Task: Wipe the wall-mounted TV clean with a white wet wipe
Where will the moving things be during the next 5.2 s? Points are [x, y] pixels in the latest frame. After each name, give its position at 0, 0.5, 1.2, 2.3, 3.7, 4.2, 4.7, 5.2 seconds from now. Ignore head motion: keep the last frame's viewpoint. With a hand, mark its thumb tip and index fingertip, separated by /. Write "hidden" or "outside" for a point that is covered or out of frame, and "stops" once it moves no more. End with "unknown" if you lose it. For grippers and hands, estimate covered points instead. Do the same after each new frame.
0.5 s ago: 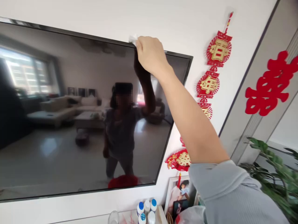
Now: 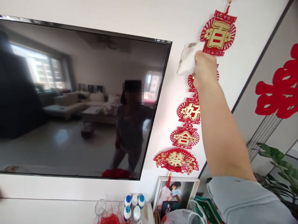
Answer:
white wet wipe: [188, 58] [167, 113] [137, 147] [161, 61] [145, 102] [143, 140] [138, 152] [136, 181]
right hand: [195, 53]/[187, 59] [172, 103]/[166, 107] [138, 143]/[134, 142] [162, 55]/[154, 53] [147, 103]/[141, 98] [145, 139]/[138, 137] [140, 157]/[136, 148] [136, 189]/[132, 184]

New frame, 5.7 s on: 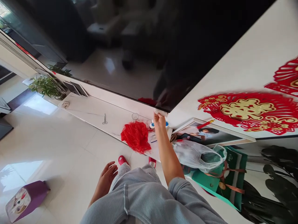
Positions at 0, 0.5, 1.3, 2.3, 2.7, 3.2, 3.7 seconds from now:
white wet wipe: [161, 113] [152, 108] [117, 95] [93, 87] [82, 84] [72, 83] [54, 81]
left hand: [115, 166]/[114, 163] [73, 173]/[74, 170] [51, 159]/[51, 156] [31, 139]/[32, 137] [34, 125]/[35, 123] [38, 113]/[39, 111] [34, 90]/[44, 94]
right hand: [158, 112]/[161, 109] [149, 107]/[152, 105] [115, 96]/[116, 93] [92, 87]/[93, 85] [83, 85]/[83, 83] [73, 83]/[74, 80] [53, 82]/[56, 80]

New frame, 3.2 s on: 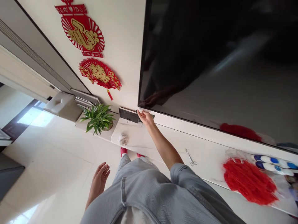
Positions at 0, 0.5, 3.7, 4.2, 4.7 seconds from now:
white wet wipe: [142, 111] [128, 115] hidden hidden hidden
left hand: [105, 167]/[105, 163] [106, 137]/[108, 135] unknown
right hand: [142, 111]/[145, 107] [128, 118]/[129, 113] unknown

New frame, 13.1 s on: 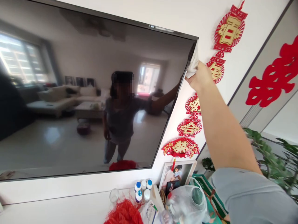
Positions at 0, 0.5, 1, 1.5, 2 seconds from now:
white wet wipe: [193, 63] [174, 123] [135, 174] [104, 185] [113, 182]
right hand: [192, 61]/[185, 61] [180, 119]/[178, 121] [137, 168]/[132, 170] [114, 184]/[119, 172] [131, 163]/[133, 167]

